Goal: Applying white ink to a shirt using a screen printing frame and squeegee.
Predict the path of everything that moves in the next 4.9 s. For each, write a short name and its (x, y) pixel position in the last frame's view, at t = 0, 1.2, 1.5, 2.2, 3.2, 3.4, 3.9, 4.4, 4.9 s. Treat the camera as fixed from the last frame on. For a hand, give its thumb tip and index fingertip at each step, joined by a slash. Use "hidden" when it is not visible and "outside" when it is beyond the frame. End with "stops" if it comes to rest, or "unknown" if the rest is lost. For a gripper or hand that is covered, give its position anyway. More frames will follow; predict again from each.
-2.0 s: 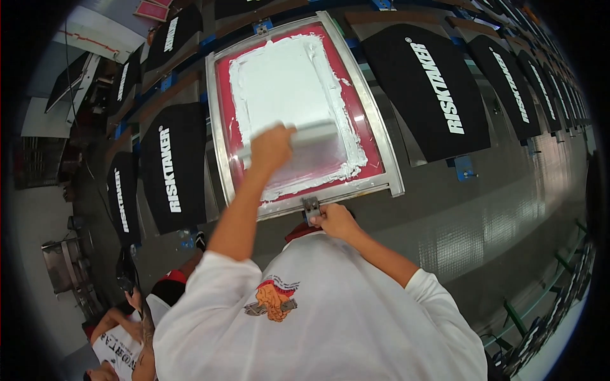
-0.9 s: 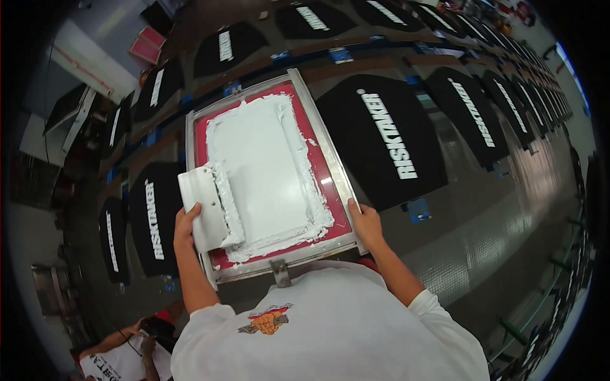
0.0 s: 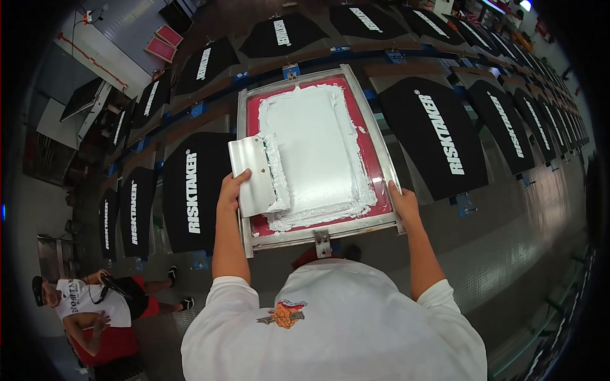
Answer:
aluminum printing screen with red border: (311, 155) (312, 154) (312, 152) (295, 169) stops
metal squeegee with green blade: (255, 175) (307, 167) (317, 204) (313, 208) (328, 197) (328, 192) (314, 194) (308, 192) (311, 187)
left hand: (250, 170)/(249, 171) (291, 175)/(303, 162) (301, 213)/(313, 198) (296, 221)/(290, 202) (251, 295)/(254, 300) (252, 302)/(258, 308) (311, 322)/(316, 325) (329, 333)/(336, 333) (305, 338)/(307, 335)
right hand: (391, 184)/(394, 193) (327, 255)/(332, 253) (326, 250)/(333, 249) (347, 211)/(335, 184) (342, 206)/(336, 183) (343, 200)/(337, 179) (329, 199)/(325, 176) (324, 197)/(317, 175) (318, 196)/(311, 168)

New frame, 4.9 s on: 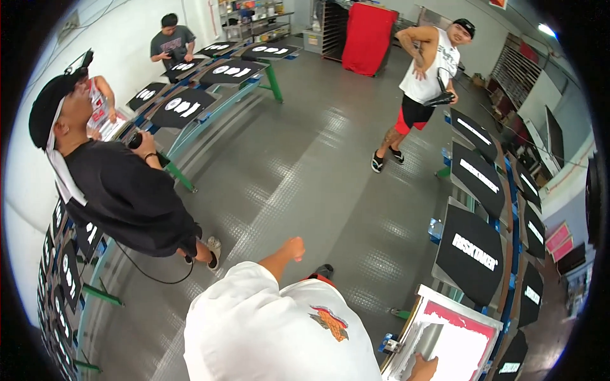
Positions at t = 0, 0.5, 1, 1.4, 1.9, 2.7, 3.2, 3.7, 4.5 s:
left hand: (301, 248)/(302, 251) (270, 261)/(269, 263) (280, 234)/(280, 239) (273, 249)/(277, 247) (274, 244)/(276, 244) (273, 245)/(274, 246) (272, 246)/(274, 245) (275, 245)/(276, 247) (274, 264)/(276, 261)
right hand: (418, 353)/(435, 356) (422, 351)/(436, 357) (422, 362)/(437, 367) (424, 362)/(438, 370) (423, 362)/(435, 370) (424, 360)/(440, 364) (423, 362)/(439, 368) (422, 360)/(436, 367) (425, 357)/(443, 358)

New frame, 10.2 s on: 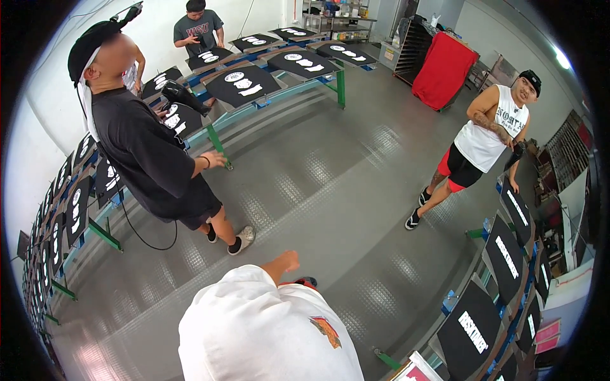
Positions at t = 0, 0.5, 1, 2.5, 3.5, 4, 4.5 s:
left hand: (290, 268)/(290, 268) (295, 272)/(293, 271) (305, 283)/(297, 280) (296, 284)/(292, 288) (293, 285)/(291, 283) stops

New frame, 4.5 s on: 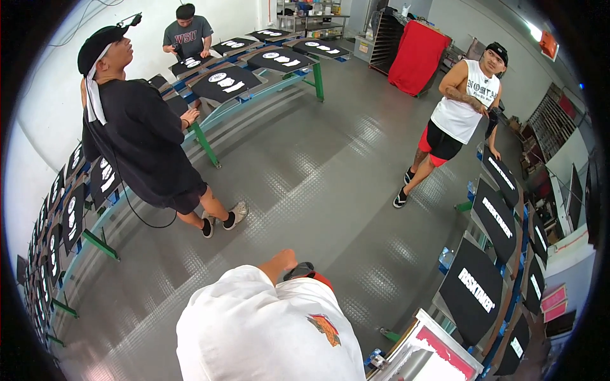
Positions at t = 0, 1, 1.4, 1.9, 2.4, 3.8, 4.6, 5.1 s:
aluminum printing screen with red border: (427, 362) (427, 362) (427, 362) (427, 362) (427, 362) (427, 362) (427, 362) outside
metal squeegee with green blade: (414, 367) (407, 368) (392, 374) (406, 376) (387, 365) (392, 368) outside outside
left hand: (288, 266)/(287, 265) (424, 345)/(437, 348) (407, 350)/(415, 354) (423, 355)/(427, 357) (409, 344)/(409, 351) (417, 347)/(415, 353) outside outside
right hand: (401, 375)/outside outside outside outside outside outside outside (364, 344)/(356, 345)

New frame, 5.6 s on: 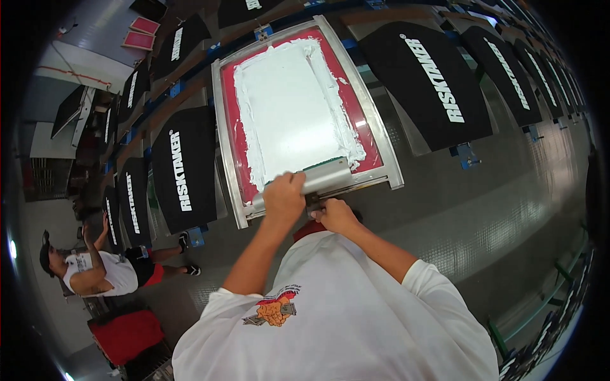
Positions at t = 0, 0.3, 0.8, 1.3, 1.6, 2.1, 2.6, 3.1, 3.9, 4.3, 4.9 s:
aluminum printing screen with red border: (296, 114) (297, 115) (310, 115) (424, 86) (426, 81) (429, 80) (418, 88) (421, 82) stops
metal squeegee with green blade: (307, 183) (249, 140) (241, 146) (365, 94) (370, 91) (392, 39) (422, 72) (457, 131) (408, 41) (440, 104) (461, 141)
left hand: (299, 185)/(300, 171) (248, 138)/(240, 136) (236, 144)/(236, 142) (364, 88)/(355, 91) (369, 86)/(360, 89) (395, 45)/(381, 36) (412, 69)/(418, 61) (447, 135)/(451, 126) (391, 51)/(386, 47) (416, 109)/(418, 103) (437, 143)/(439, 136)
right hand: (314, 215)/(320, 210) (329, 201)/(335, 203) (400, 140)/(399, 151) (493, 119)/(487, 131) (489, 109)/(486, 119) (479, 165)/(476, 168) (458, 181)/(462, 183) (480, 153)/(478, 145) (434, 48)/(429, 43) (461, 100)/(456, 98) (480, 137)/(472, 129)

